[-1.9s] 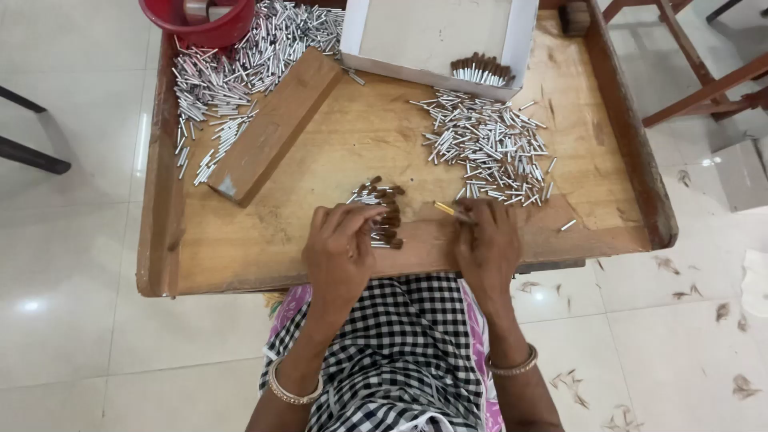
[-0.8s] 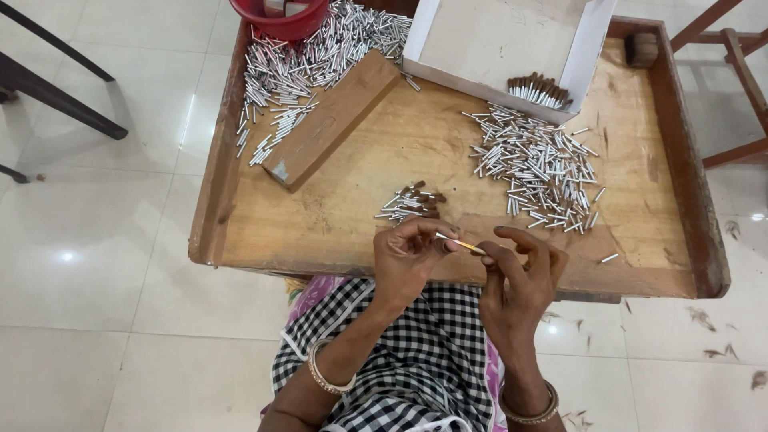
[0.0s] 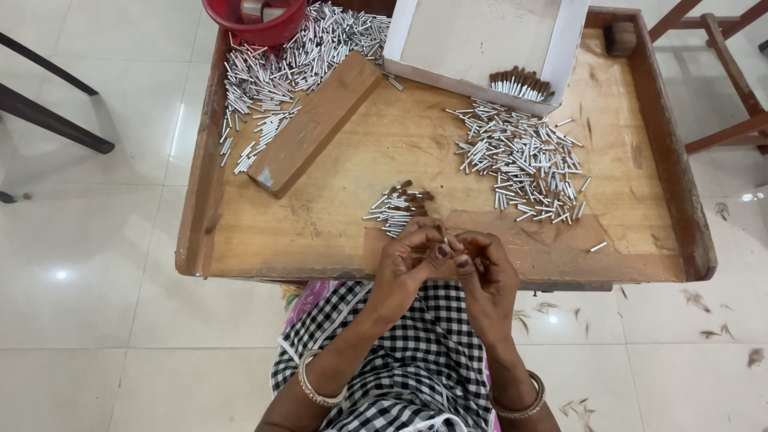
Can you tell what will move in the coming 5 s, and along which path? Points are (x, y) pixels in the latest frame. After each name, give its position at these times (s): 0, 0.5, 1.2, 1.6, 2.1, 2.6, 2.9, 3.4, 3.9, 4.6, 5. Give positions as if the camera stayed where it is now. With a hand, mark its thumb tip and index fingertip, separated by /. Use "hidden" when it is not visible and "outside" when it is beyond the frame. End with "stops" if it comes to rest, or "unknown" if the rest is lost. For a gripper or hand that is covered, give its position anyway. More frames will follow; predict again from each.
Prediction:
thin yellow-tipped stick: (483, 208) (498, 189) (485, 205) (468, 234) (460, 244) (470, 228) (454, 242) (452, 251) (510, 270) hidden hidden
silver ferrule with bristles: hidden hidden (445, 215) (432, 218) (436, 225) (426, 227) (421, 227) (430, 239) (451, 253) (432, 242) (439, 235)
left hand: (447, 249)/(454, 249) (379, 219)/(393, 199) (448, 221)/(450, 211) (444, 224)/(444, 217) (445, 230)/(444, 222) (435, 233)/(434, 228) (431, 233)/(429, 228) (440, 241)/(439, 238) (444, 261)/(449, 253) (435, 251)/(443, 250) (433, 247)/(446, 244)
right hand: (460, 253)/(457, 242) (500, 200)/(510, 193) (483, 222)/(489, 206) (489, 241)/(480, 231) (461, 246)/(456, 238) (456, 240)/(458, 229) (480, 253)/(465, 239) (460, 254)/(455, 244) (460, 247)/(461, 245) (440, 255)/(444, 249) (466, 243)/(463, 229)

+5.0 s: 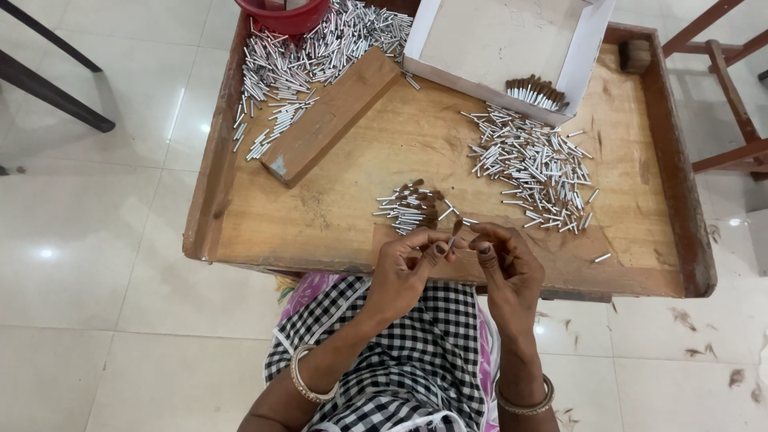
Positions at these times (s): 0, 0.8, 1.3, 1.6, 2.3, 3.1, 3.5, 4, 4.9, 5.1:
thin yellow-tipped stick: hidden (510, 248) (483, 215) (506, 235) (476, 242) (531, 270) (508, 247) (486, 223) (472, 249) (470, 252)
silver ferrule with bristles: hidden hidden hidden (474, 239) (439, 224) (468, 249) (452, 241) hidden hidden hidden
silver ferrule with bristles: (470, 221) (470, 221) (470, 221) (470, 221) (470, 221) (470, 221) (470, 221) (470, 221) (440, 233) (441, 240)
left hand: (447, 247)/(459, 244) (441, 253)/(452, 252) (394, 216)/(410, 200) (471, 242)/(465, 228) (449, 231)/(449, 225) (461, 258)/(468, 245) (453, 249)/(459, 250) (400, 218)/(415, 200) (449, 239)/(448, 233) (452, 245)/(451, 240)
right hand: (480, 245)/(477, 230) (466, 244)/(461, 235) (486, 227)/(490, 218) (480, 237)/(481, 230) (494, 247)/(486, 242) (479, 247)/(478, 241) (487, 248)/(483, 230) (490, 238)/(487, 218) (496, 260)/(485, 248) (490, 260)/(479, 248)

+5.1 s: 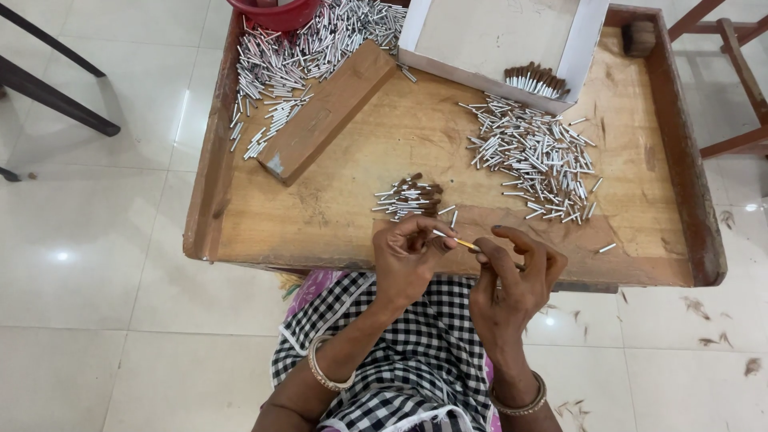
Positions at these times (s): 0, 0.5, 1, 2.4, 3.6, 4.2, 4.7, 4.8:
thin yellow-tipped stick: (470, 246) (527, 266) hidden (471, 247) hidden (484, 221) (468, 242) (466, 243)
silver ferrule with bristles: (442, 234) (466, 246) (455, 235) hidden hidden hidden hidden hidden
silver ferrule with bristles: (455, 218) (455, 218) (455, 218) (439, 231) (454, 238) hidden hidden hidden
silver ferrule with bristles: (446, 210) (446, 210) (446, 210) (446, 210) (446, 210) (462, 229) (432, 228) (433, 229)
left hand: (452, 239)/(451, 234) (460, 256)/(464, 244) (455, 249)/(455, 241) (450, 237)/(448, 232) (454, 250)/(461, 249) (463, 237)/(454, 220) (441, 232)/(437, 228) (441, 232)/(439, 228)
right hand: (491, 254)/(479, 242) (474, 243)/(473, 238) (460, 254)/(459, 243) (493, 255)/(482, 245) (458, 251)/(463, 255) (465, 228)/(464, 223) (489, 249)/(477, 241) (489, 251)/(477, 241)

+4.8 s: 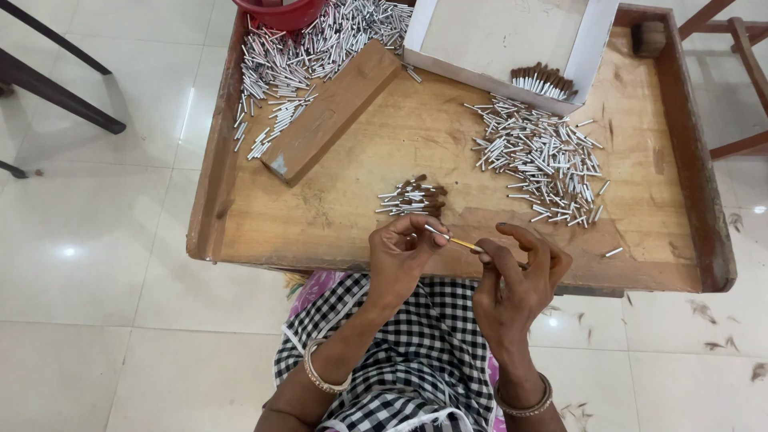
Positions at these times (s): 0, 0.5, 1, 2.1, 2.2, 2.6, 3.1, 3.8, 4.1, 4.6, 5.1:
thin yellow-tipped stick: (469, 246) (474, 247) (478, 248) (427, 248) (429, 256) (427, 257) (424, 259) (557, 216) (555, 191) (534, 211) (504, 220)
pile of bristled brush heads: (413, 198) (413, 198) (413, 198) (413, 198) (413, 198) (413, 198) (413, 198) (414, 186) (420, 178) (408, 182) (408, 182)
silver ferrule with bristles: (436, 232) (460, 238) (442, 233) hidden hidden hidden hidden hidden hidden hidden hidden
silver ferrule with bristles: hidden hidden hidden (392, 260) (396, 263) (410, 277) hidden hidden hidden hidden hidden
silver ferrule with bristles: hidden hidden hidden hidden hidden hidden hidden hidden hidden (506, 221) (468, 215)
left hand: (444, 235)/(442, 230) (455, 246)/(461, 235) (450, 244)/(457, 240) (375, 263)/(386, 251) (376, 260)/(384, 253) (407, 275)/(407, 271) (355, 231)/(364, 218) (431, 214)/(429, 172) (443, 202)/(448, 166) (502, 225)/(492, 194) (475, 219)/(471, 211)
right hand: (493, 254)/(480, 244) (477, 249)/(476, 233) (476, 249)/(470, 236) (426, 236)/(424, 225) (433, 253)/(420, 236) (418, 284)/(426, 257) (428, 252)/(417, 236) (554, 222)/(555, 203) (556, 197)/(553, 176) (516, 213)/(514, 205) (508, 238)/(512, 223)

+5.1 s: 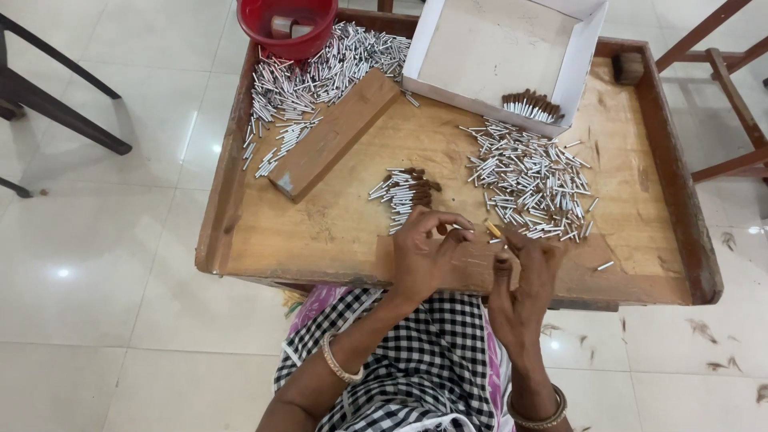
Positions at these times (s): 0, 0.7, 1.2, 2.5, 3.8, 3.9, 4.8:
thin yellow-tipped stick: (498, 234) (483, 246) (529, 280) (500, 256) (524, 278) (526, 280) (468, 291)
silver ferrule with bristles: (463, 229) (445, 233) (462, 262) hidden hidden hidden hidden
silver ferrule with bristles: hidden hidden hidden (472, 248) (466, 260) (463, 263) (443, 253)
left hand: (470, 233)/(466, 225) (449, 242)/(452, 227) (457, 268)/(465, 260) (460, 239)/(464, 236) (459, 270)/(463, 262) (456, 274)/(462, 262) (455, 271)/(457, 270)
right hand: (501, 251)/(505, 236) (480, 252)/(475, 243) (476, 260)/(474, 253) (488, 249)/(497, 230) (473, 256)/(472, 251) (472, 260)/(475, 259) (466, 271)/(462, 267)

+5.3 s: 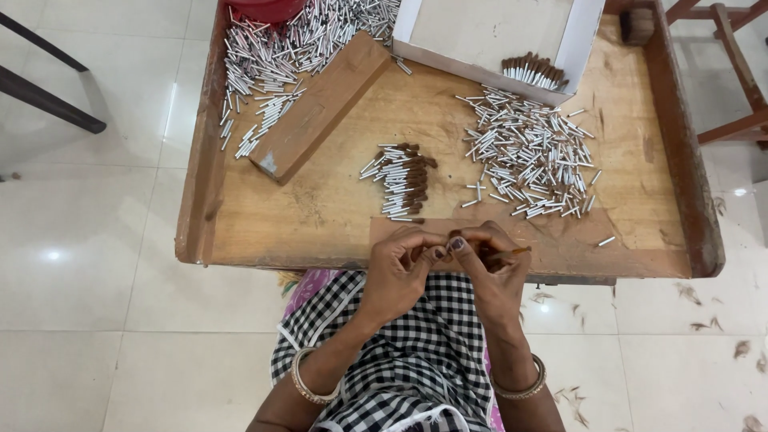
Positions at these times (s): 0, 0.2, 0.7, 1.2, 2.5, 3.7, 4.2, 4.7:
thin yellow-tipped stick: (506, 253) (504, 247) (498, 232) (472, 229) hidden (468, 238) (460, 243) (534, 266)
silver ferrule with bristles: hidden hidden (464, 223) (432, 215) (442, 227) hidden hidden hidden
silver ferrule with bristles: hidden hidden (474, 202) (474, 202) (474, 202) (424, 225) (433, 231) (466, 252)
left hand: (439, 252)/(448, 244) (424, 245)/(436, 234) (462, 229)/(455, 214) (442, 218)/(441, 213) (445, 237)/(454, 238) (435, 227)/(434, 224) (442, 236)/(442, 229) (457, 263)/(467, 250)
right hand: (457, 243)/(456, 237) (454, 241)/(454, 229) (475, 225)/(472, 215) (492, 238)/(484, 228) (458, 245)/(458, 231) (487, 244)/(479, 238) (468, 246)/(463, 239) (477, 245)/(473, 248)

